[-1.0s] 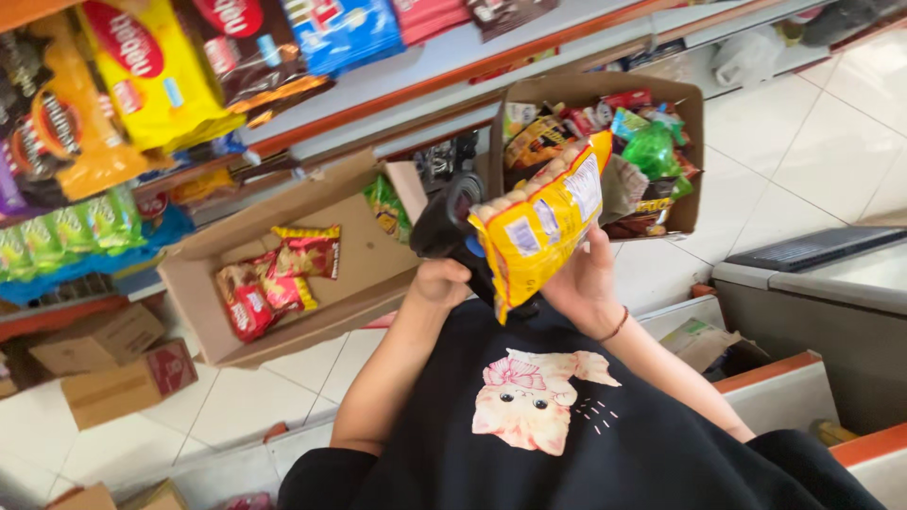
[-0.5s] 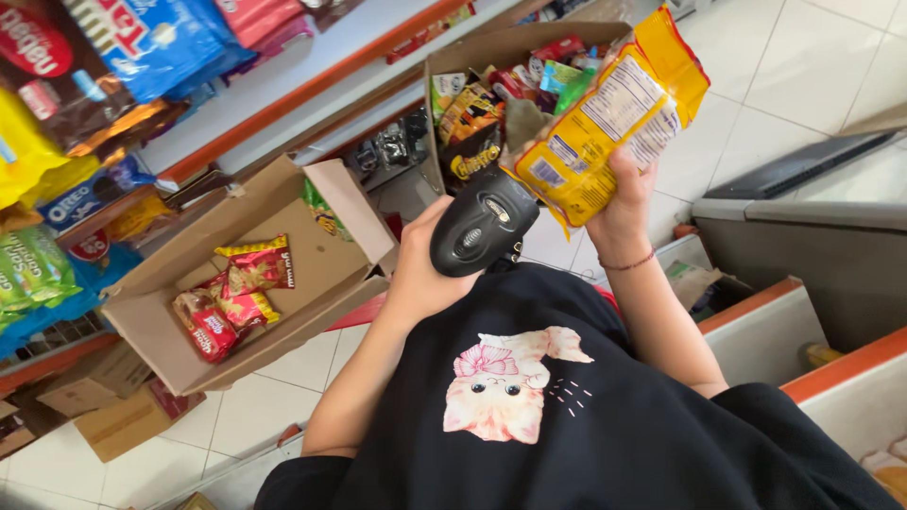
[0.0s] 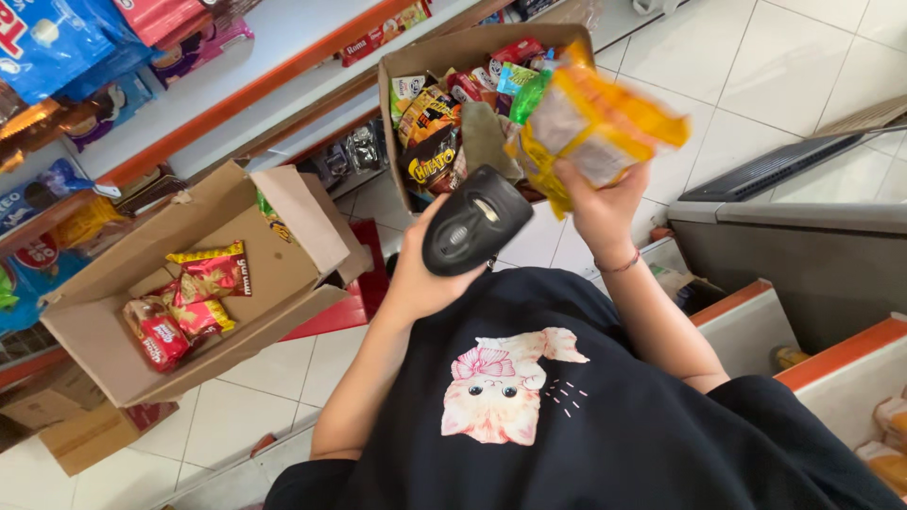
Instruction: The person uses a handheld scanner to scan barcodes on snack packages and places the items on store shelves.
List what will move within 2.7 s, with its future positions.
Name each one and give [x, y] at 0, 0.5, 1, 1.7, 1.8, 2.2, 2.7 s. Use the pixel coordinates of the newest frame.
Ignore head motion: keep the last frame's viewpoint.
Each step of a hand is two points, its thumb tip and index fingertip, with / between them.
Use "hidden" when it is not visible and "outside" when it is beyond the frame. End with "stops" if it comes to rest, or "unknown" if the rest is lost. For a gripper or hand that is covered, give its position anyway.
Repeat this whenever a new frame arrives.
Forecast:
black handheld barcode scanner: [475, 222] [492, 220] [428, 215] [317, 71] outside outside outside
yellow bag of coated peanuts: [595, 127] [530, 127] [490, 149] outside outside outside outside
left hand: [493, 257]/[484, 203] [534, 260]/[517, 221] [467, 252]/[446, 193] [343, 110]/[306, 29] [326, 38]/outside outside outside
right hand: [570, 156]/[613, 111] [528, 186]/[535, 184] [534, 219]/[539, 137] outside outside outside outside

